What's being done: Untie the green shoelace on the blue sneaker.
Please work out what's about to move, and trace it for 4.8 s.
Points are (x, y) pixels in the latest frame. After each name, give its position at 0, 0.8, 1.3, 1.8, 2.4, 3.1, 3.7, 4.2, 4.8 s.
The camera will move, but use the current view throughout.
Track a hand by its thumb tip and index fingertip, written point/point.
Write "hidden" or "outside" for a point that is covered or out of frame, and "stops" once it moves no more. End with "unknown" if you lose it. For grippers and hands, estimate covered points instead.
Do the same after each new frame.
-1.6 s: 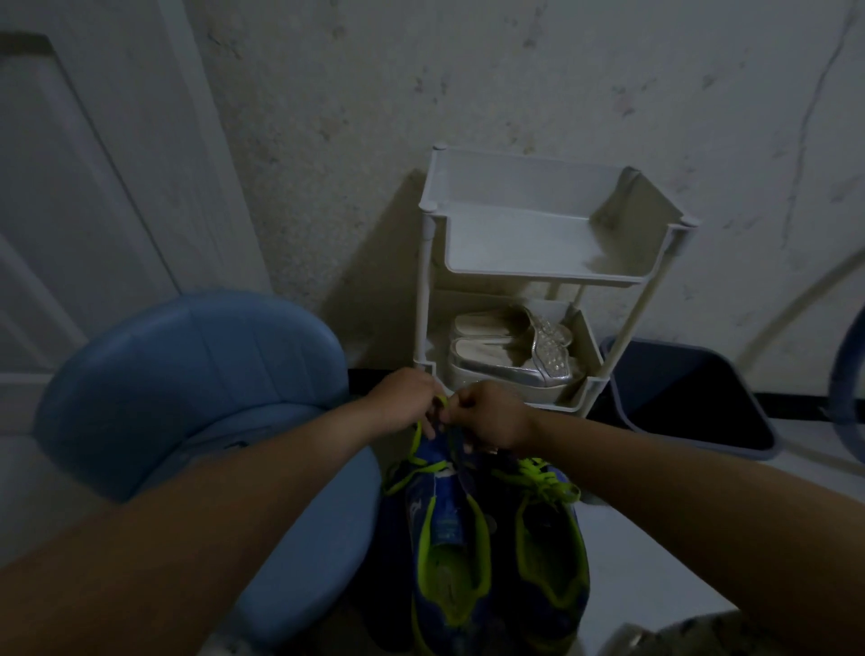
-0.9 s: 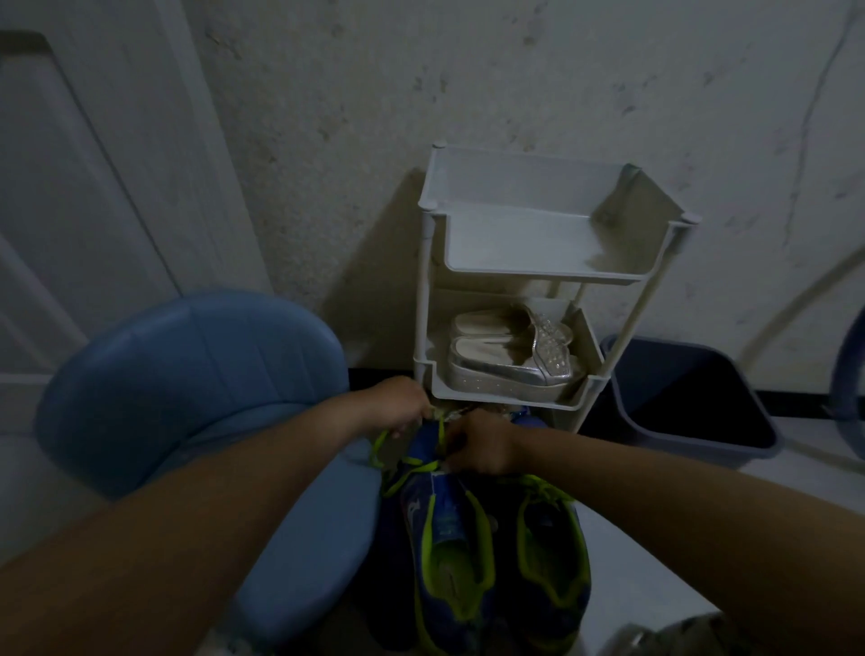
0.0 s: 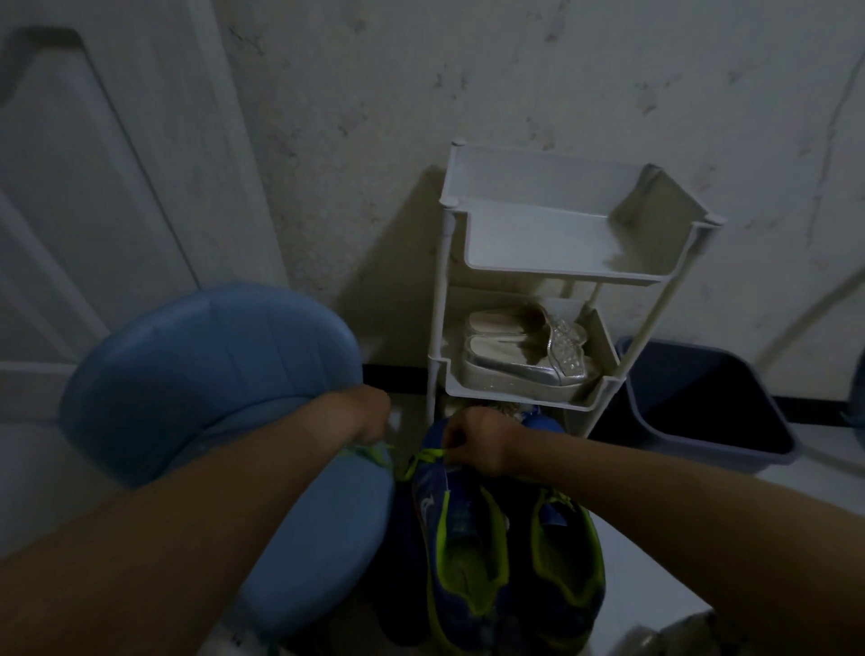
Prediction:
neon green shoelace: (395, 459) (441, 440) (441, 378) (445, 380) (463, 373) (448, 367) (442, 370) (438, 357) (395, 292)
left hand: (377, 428)/(372, 428) (447, 413)/(438, 428) (438, 329)/(426, 351) (423, 337)/(416, 357) (455, 403)/(454, 415) (432, 332)/(443, 335) (423, 358)/(437, 366) (421, 341)/(443, 340) (393, 235)/(415, 230)
right hand: (444, 457)/(445, 452) (455, 379)/(457, 401) (442, 439)/(449, 447) (463, 418)/(465, 428) (468, 334)/(455, 334) (466, 429)/(470, 432) (475, 379)/(468, 389) (498, 424)/(501, 429) (483, 401)/(481, 424)

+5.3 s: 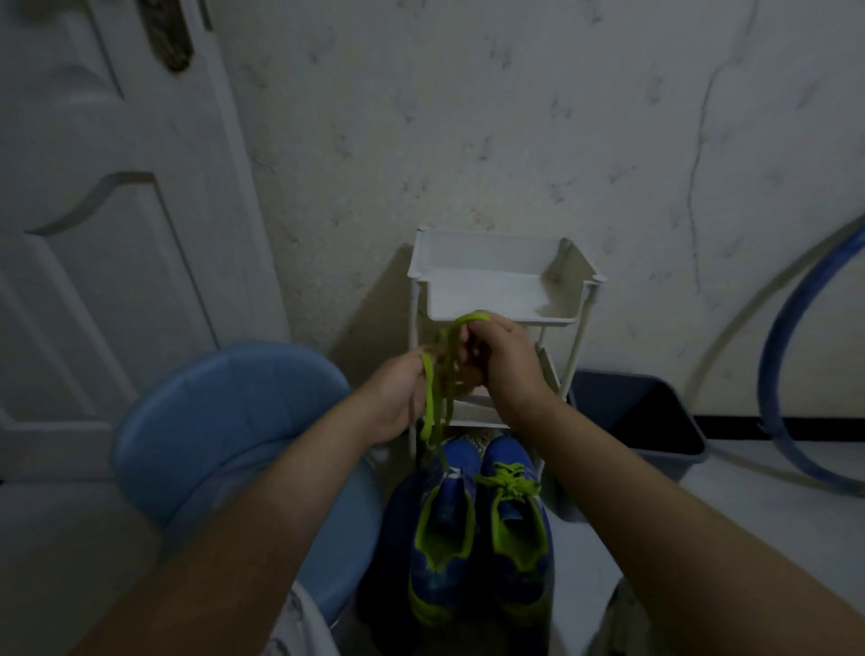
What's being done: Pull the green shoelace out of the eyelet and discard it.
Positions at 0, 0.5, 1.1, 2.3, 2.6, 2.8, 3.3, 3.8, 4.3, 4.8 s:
neon green shoelace: (432, 379) (443, 405) (437, 493) (436, 529) stops
neon green shoelace: (511, 483) (511, 483) (511, 483) (511, 483) (503, 480) (503, 479) (515, 472) (513, 476) (502, 459) (506, 476)
left hand: (445, 353)/(471, 354) (436, 334)/(422, 349) (456, 454)/(464, 462) (485, 518)/(475, 478) (484, 509)/(477, 465) (497, 493)/(493, 461) (499, 500)/(497, 478) (502, 477)/(494, 482) (503, 417)/(492, 427) (453, 445)/(447, 449)
right hand: (465, 325)/(461, 342) (437, 471)/(423, 477) (454, 493)/(459, 497) (533, 514)/(525, 476) (519, 507)/(512, 459) (511, 505)/(501, 455) (526, 413)/(530, 418) (529, 455)/(528, 450) (515, 447)/(519, 468) (544, 453)/(550, 446)

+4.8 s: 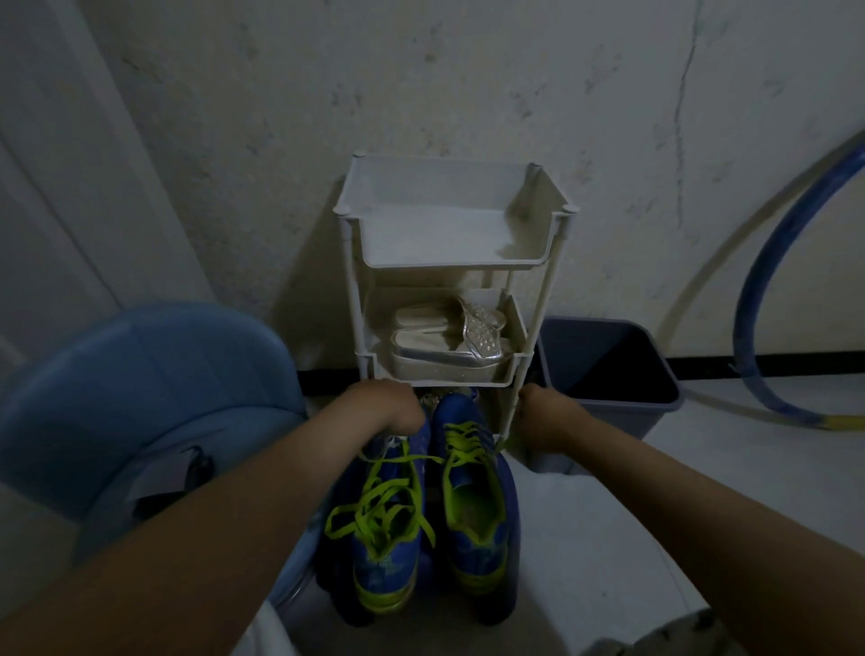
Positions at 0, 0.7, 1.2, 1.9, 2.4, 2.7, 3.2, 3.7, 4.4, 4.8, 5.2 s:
neon green shoelace: (464, 444) (473, 450) (469, 450) (458, 439) (460, 429) (457, 432) (457, 418) (427, 431) (435, 447) (473, 439) (463, 424)
left hand: (403, 413)/(398, 417) (462, 443)/(460, 449) (469, 448)/(462, 454) (456, 407)/(449, 421) (457, 390)/(460, 404) (439, 398)/(440, 416) (448, 376)/(447, 386) (378, 384)/(374, 389) (425, 419)/(441, 413) (453, 462)/(461, 451) (469, 397)/(465, 404)
right hand: (506, 416)/(514, 407) (480, 464)/(473, 442) (479, 462)/(484, 460) (469, 455)/(470, 450) (465, 438)/(475, 445) (462, 420)/(469, 433) (465, 444)/(470, 446) (466, 457)/(457, 452) (454, 456)/(462, 456) (502, 421)/(504, 421) (486, 417)/(491, 425)

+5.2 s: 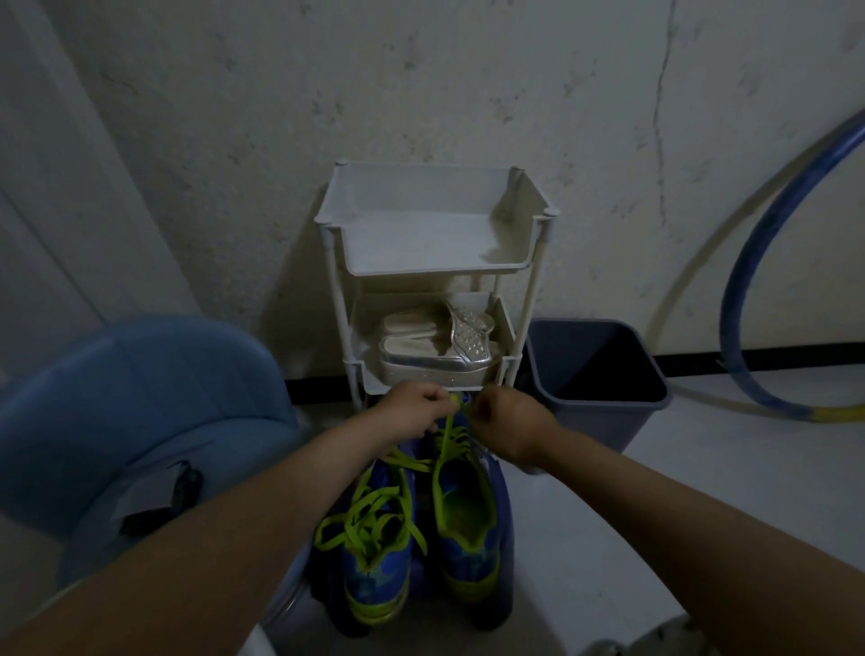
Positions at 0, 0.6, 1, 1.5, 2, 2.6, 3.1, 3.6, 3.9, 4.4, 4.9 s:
neon green shoelace: (451, 430) (467, 413) (456, 429) (465, 440) (463, 445) (460, 451) (444, 441) (448, 449) (442, 438) (444, 440) (438, 409)
left hand: (457, 403)/(454, 409) (451, 436)/(456, 442) (448, 445)/(444, 448) (443, 470)/(453, 443) (450, 448)/(446, 450) (455, 454)/(450, 451) (426, 424)/(430, 433) (455, 440)/(452, 433) (440, 414)/(440, 424) (451, 412)/(466, 408) (415, 358)/(419, 376)
right hand: (474, 422)/(480, 430) (462, 408)/(465, 423) (446, 420)/(451, 431) (489, 418)/(495, 428) (477, 454)/(473, 451) (460, 460)/(462, 452) (466, 457)/(463, 451) (457, 438)/(457, 444) (456, 454)/(456, 453) (452, 436)/(457, 446) (449, 440)/(457, 451)

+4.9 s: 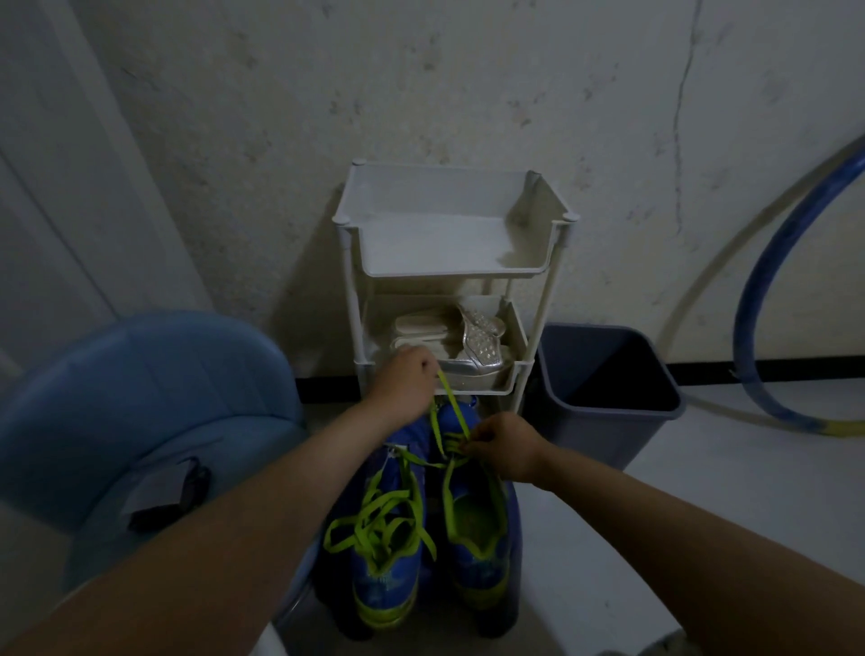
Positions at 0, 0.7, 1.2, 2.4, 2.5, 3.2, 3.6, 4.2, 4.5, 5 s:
neon green shoelace: (450, 413) (455, 443) (451, 422) (453, 447) (453, 449) (464, 435) (463, 432) (468, 423) (459, 417) (482, 413)
left hand: (428, 361)/(432, 379) (463, 419)/(454, 428) (419, 363)/(422, 374) (452, 471)/(454, 444) (446, 470)/(455, 444) (472, 404)/(472, 414) (467, 407)/(471, 413) (462, 430)/(461, 444) (473, 386)/(471, 402) (463, 440)/(465, 445)
right hand: (461, 445)/(469, 456) (461, 437)/(464, 445) (463, 446)/(464, 455) (460, 455)/(467, 450) (464, 446)/(469, 449) (482, 426)/(484, 415) (462, 429)/(469, 440) (483, 399)/(473, 414) (464, 441)/(461, 445) (497, 391)/(486, 402)

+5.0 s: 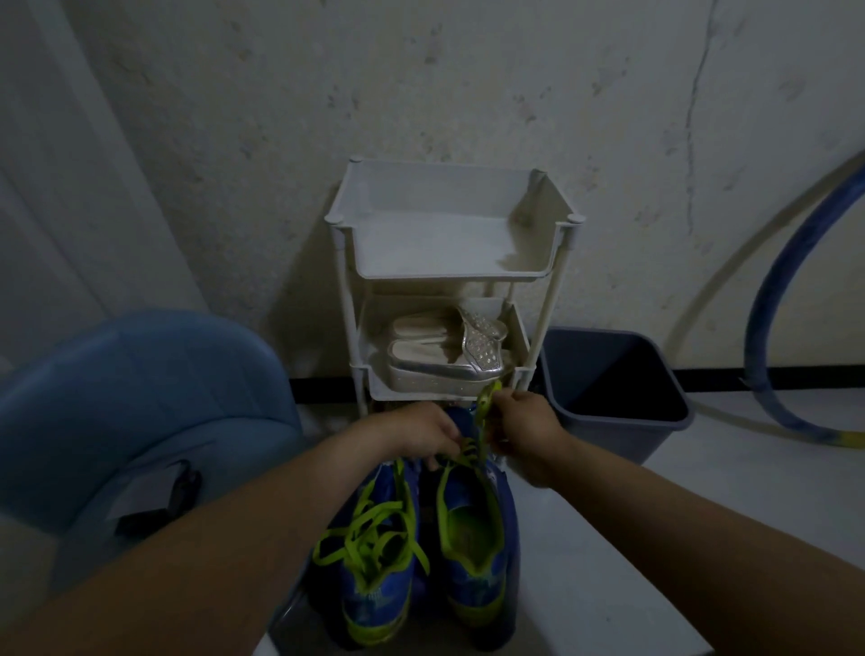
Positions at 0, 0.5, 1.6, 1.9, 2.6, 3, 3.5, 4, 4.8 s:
neon green shoelace: (480, 422) (481, 456) (455, 461) (448, 449) (444, 443) (449, 453) (444, 431) (450, 446) (443, 427)
left hand: (459, 450)/(461, 454) (458, 449)/(468, 444) (454, 456)/(449, 463) (444, 430)/(443, 439) (446, 420)/(445, 429) (458, 436)/(444, 446) (430, 395)/(432, 409) (461, 421)/(472, 417) (409, 391)/(426, 377)
right hand: (496, 399)/(484, 410) (515, 437)/(525, 441) (460, 463)/(457, 463) (465, 467)/(459, 457) (462, 468)/(464, 460) (466, 463)/(461, 455) (464, 463)/(466, 460) (456, 433)/(465, 437) (463, 448)/(469, 454)

